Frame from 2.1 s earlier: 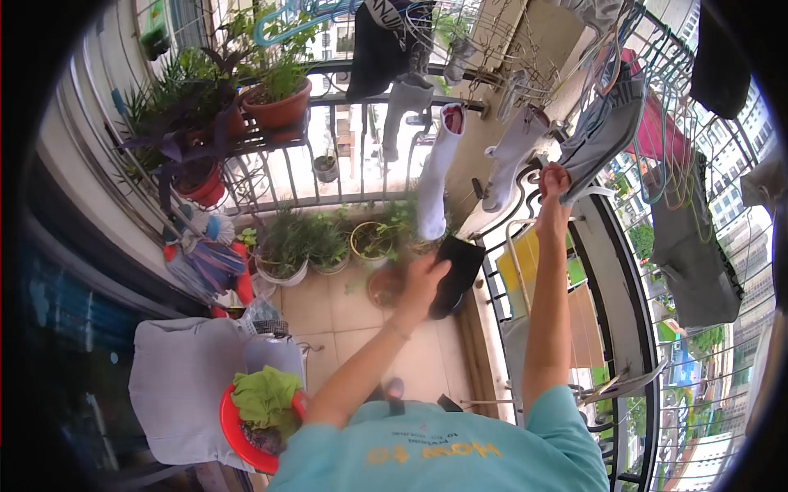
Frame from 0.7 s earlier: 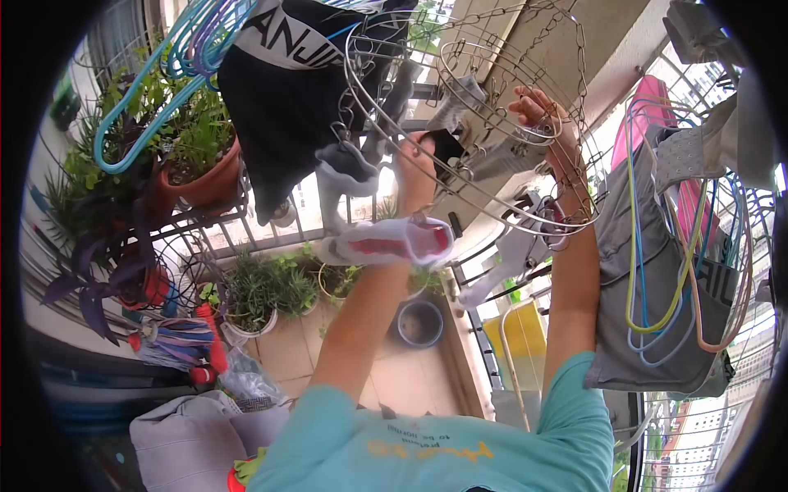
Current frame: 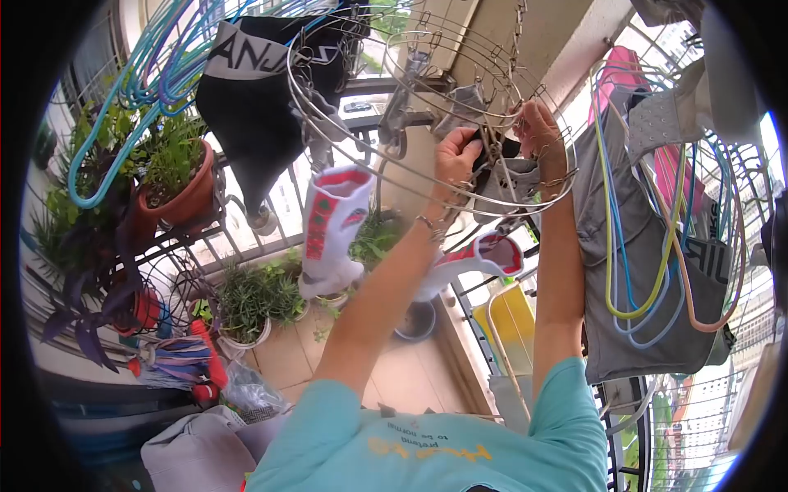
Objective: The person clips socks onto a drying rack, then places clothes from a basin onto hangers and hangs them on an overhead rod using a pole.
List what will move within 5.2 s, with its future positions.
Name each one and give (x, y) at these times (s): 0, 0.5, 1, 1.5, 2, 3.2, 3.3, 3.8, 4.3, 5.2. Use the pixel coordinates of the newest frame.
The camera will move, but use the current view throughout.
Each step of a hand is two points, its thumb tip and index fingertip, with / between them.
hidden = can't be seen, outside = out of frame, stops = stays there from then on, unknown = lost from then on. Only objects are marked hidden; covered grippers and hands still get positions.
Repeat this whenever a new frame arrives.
black sock: (492, 148) (516, 167) (530, 166) (524, 163) (526, 161) (518, 149) (494, 168) hidden hidden hidden
round metal clip drying rack: (431, 117) (445, 115) (440, 112) (446, 116) (438, 116) (466, 129) (480, 125) hidden hidden hidden
lime green garment: (274, 481) (274, 481) (274, 481) (274, 481) (274, 481) (274, 481) (274, 481) (274, 481) (274, 481) outside
left hand: (480, 139)/(484, 134) (506, 140)/(511, 136) (536, 137)/(535, 141) (520, 144)/(518, 133) (518, 149)/(514, 133) (492, 167)/(487, 154) (460, 197)/(452, 186) (304, 485)/(305, 484) outside outside
right hand: (532, 105)/(519, 106) (540, 119)/(537, 126) (545, 128)/(539, 130) (561, 123)/(546, 126) (553, 128)/(540, 133) (538, 149)/(518, 148) (525, 164)/(508, 159) (452, 263)/(445, 259) (306, 473)/(289, 455) outside

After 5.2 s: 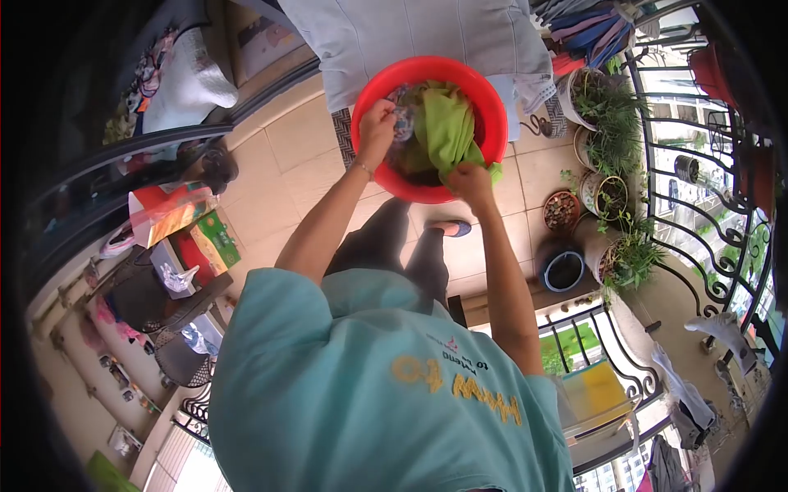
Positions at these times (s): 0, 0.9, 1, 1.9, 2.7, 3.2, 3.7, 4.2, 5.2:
lime green garment: (448, 133) (493, 164) stops
floral patterned garment: (401, 117) (484, 106) (485, 105) (459, 118) (439, 108) stops
black pants: (416, 173) (435, 173) (435, 174) (387, 147) (457, 165) (607, 136) (440, 139) (420, 162) (672, 225)
left hand: (396, 115)/(398, 112) (412, 146)/(394, 138) (416, 139)/(396, 133) (365, 128)/(367, 148) (425, 204)/(408, 169) (426, 181)/(417, 169) (394, 163)/(398, 152) (396, 100)/(414, 102) (437, 178)/(443, 163)
right hand: (456, 173)/(455, 174) (598, 119)/(585, 104) (581, 119)/(571, 108) (473, 166)/(478, 157) (473, 164)/(462, 167) (714, 367)/(728, 262) (524, 151)/(531, 94) (472, 204)/(471, 187) unknown

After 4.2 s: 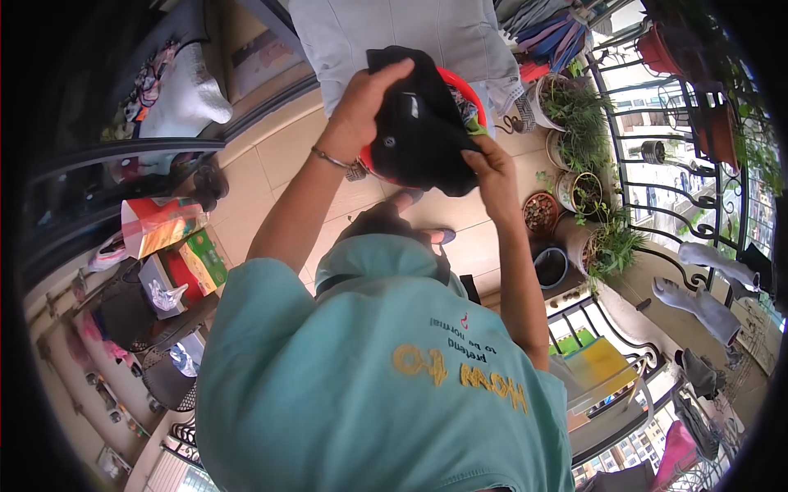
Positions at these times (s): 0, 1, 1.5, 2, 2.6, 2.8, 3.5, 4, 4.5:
black pants: (419, 125) (604, 119) (629, 165) (565, 196) (579, 234) (577, 223) (602, 273) (612, 279) (636, 304)
left hand: (407, 65)/(417, 71) (429, 152)/(433, 140) (444, 105)/(456, 86) (540, 200)/(534, 197) (554, 134)/(565, 138) (599, 165)/(609, 172) (613, 233)/(633, 221) (621, 262)/(633, 244) (657, 309)/(669, 308)

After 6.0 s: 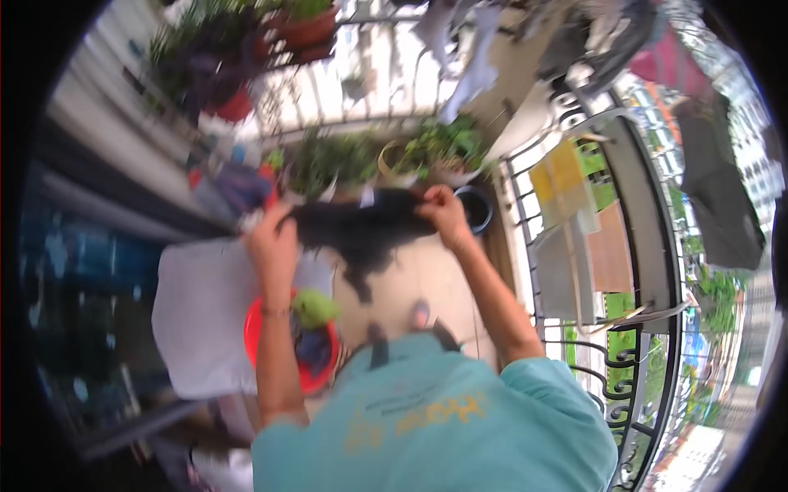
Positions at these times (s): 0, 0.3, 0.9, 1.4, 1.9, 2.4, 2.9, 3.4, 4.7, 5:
black pants: (359, 228) (368, 240) (401, 263) (387, 283) (393, 279) (392, 245) (387, 254) (382, 275) (405, 336) (472, 368)
teal clothes hanger: hidden hidden hidden hidden (718, 84) (564, 227) (616, 228) (466, 218) (432, 326) (486, 347)
left hand: (288, 220)/(286, 207) (282, 239)/(283, 230) (344, 238)/(344, 233) (371, 240)/(372, 231) (376, 229)/(376, 220) (376, 180)/(375, 169) (380, 186)/(381, 176) (359, 215)/(367, 204) (359, 302)/(363, 294) (429, 346)/(423, 342)
right hand: (418, 211)/(427, 198) (439, 211)/(434, 179) (530, 180)/(527, 166) (681, 55)/(686, 58) (723, 82)/(723, 85) (555, 248)/(546, 245) (617, 263)/(594, 265) (498, 225)/(489, 245) (437, 328)/(443, 324) (511, 354)/(509, 340)

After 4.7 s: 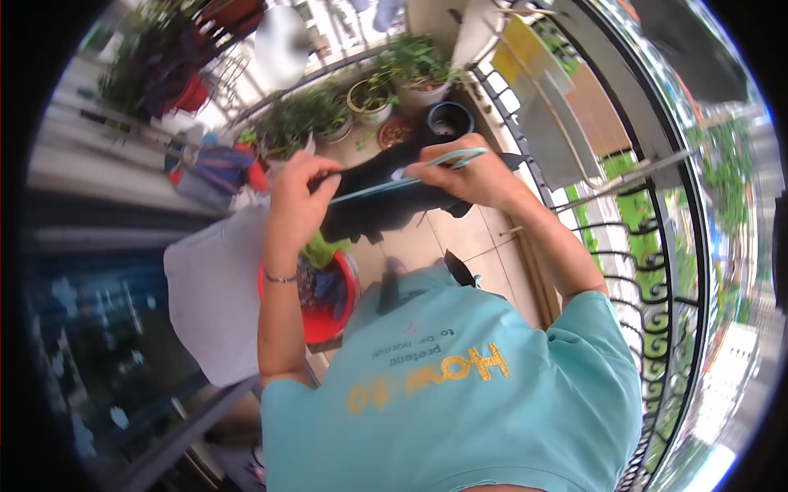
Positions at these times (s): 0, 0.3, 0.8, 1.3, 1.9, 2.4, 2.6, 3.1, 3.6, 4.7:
black pants: (388, 197) (493, 217) (524, 201) (521, 174) (486, 135) (444, 109) (423, 70) hidden hidden hidden
teal clothes hanger: (412, 178) (480, 191) (527, 149) (531, 112) (523, 21) outside hidden hidden hidden hidden
metal clothes pole: (585, 197) (585, 197) (600, 197) (601, 193) (519, 150) (538, 114) (564, 83) hidden hidden hidden
left hand: (334, 179)/(335, 169) (420, 207)/(412, 204) (467, 174)/(455, 173) (462, 132)/(448, 136) (410, 44)/(389, 48) outside outside (552, 192)/(543, 171) (541, 174)/(540, 185) (656, 91)/(661, 139)
right hand: (416, 172)/(423, 173) (508, 187)/(503, 176) (596, 190)/(601, 200) (596, 191)/(595, 191) (530, 258)/(524, 259) (531, 225)/(523, 228) (546, 211)/(534, 207) unknown

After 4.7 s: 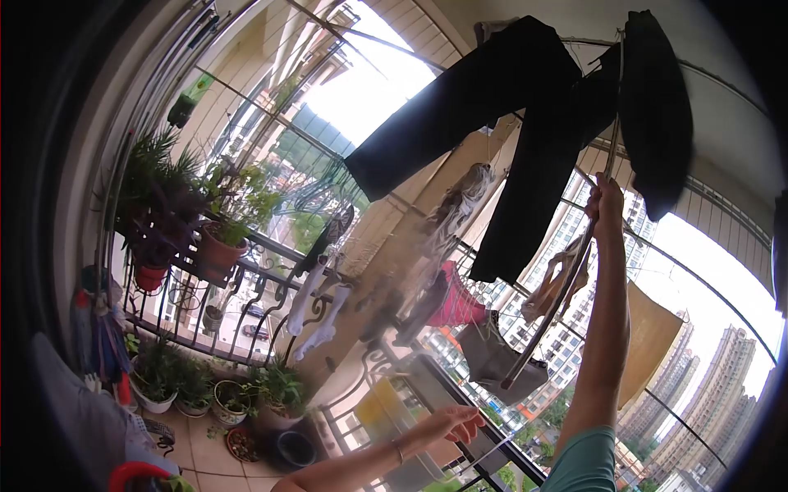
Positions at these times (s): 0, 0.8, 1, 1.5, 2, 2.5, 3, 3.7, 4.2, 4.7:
black pants: (646, 111) (588, 119) (583, 125) (583, 125) hidden hidden hidden hidden hidden hidden
metal clothes pole: (585, 240) (562, 263) (553, 274) (496, 393) outside outside outside stops
black sock: outside outside outside outside outside outside outside outside outside (244, 451)
left hand: (476, 409)/(480, 426) (420, 439)/(423, 452) (411, 451)/(414, 461) (346, 485)/outside outside outside outside outside outside (261, 464)/(234, 446)
right hand: (600, 172)/(600, 186) (577, 217)/(575, 224) (570, 238)/(568, 244) (457, 434)/(462, 433) outside outside outside outside outside (253, 455)/(249, 453)

